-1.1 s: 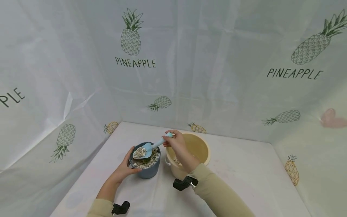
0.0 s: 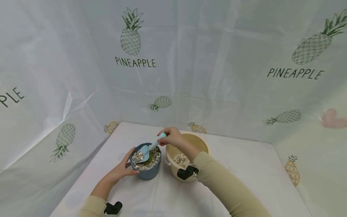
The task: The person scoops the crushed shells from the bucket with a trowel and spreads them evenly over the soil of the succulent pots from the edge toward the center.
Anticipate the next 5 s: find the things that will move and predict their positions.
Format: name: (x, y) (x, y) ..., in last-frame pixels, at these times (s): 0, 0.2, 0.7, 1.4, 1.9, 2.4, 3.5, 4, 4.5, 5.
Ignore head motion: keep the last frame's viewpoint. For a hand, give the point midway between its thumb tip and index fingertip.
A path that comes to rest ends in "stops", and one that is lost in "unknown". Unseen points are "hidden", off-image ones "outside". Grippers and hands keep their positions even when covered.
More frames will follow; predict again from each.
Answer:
right hand: (157, 140) (156, 141) (155, 144) (150, 137) (147, 133) (151, 130) (152, 134) (153, 135) (155, 137) (156, 140)

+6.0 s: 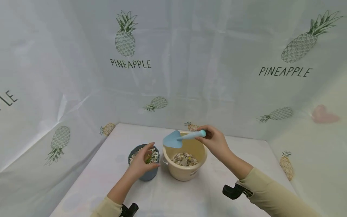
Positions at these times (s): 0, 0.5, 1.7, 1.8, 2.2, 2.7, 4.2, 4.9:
light blue trowel: (182, 138) (192, 146) (184, 158) (184, 158) (186, 159) (187, 158) (188, 154) (188, 151)
left hand: (157, 155) (172, 157) (172, 157) (172, 157) (173, 157) (172, 156) (151, 149) (136, 161)
right hand: (197, 136) (202, 144) (192, 160) (193, 160) (195, 159) (195, 153) (204, 148) (206, 147)

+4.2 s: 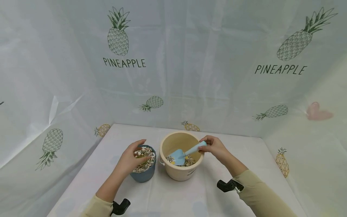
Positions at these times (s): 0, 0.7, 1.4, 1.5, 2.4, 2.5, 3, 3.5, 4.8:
light blue trowel: (185, 154) (184, 150) (188, 148) (190, 146) (170, 146) (166, 147) (154, 150) (148, 150) (150, 148)
left hand: (147, 150) (132, 163) (131, 161) (131, 160) (130, 163) (129, 164) (127, 166) (129, 168) (132, 164)
right hand: (200, 147) (202, 146) (208, 143) (209, 141) (188, 139) (185, 140) (170, 141) (161, 141) (162, 140)

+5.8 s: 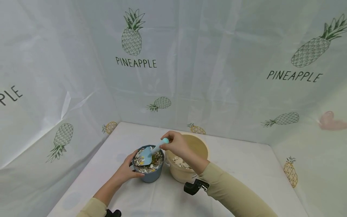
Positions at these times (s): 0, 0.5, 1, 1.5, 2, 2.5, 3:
light blue trowel: (151, 153) (152, 154) (154, 151) (152, 155) (165, 147) (186, 141) (194, 154)
right hand: (161, 145) (160, 146) (162, 144) (161, 148) (177, 140) (201, 133) (201, 143)

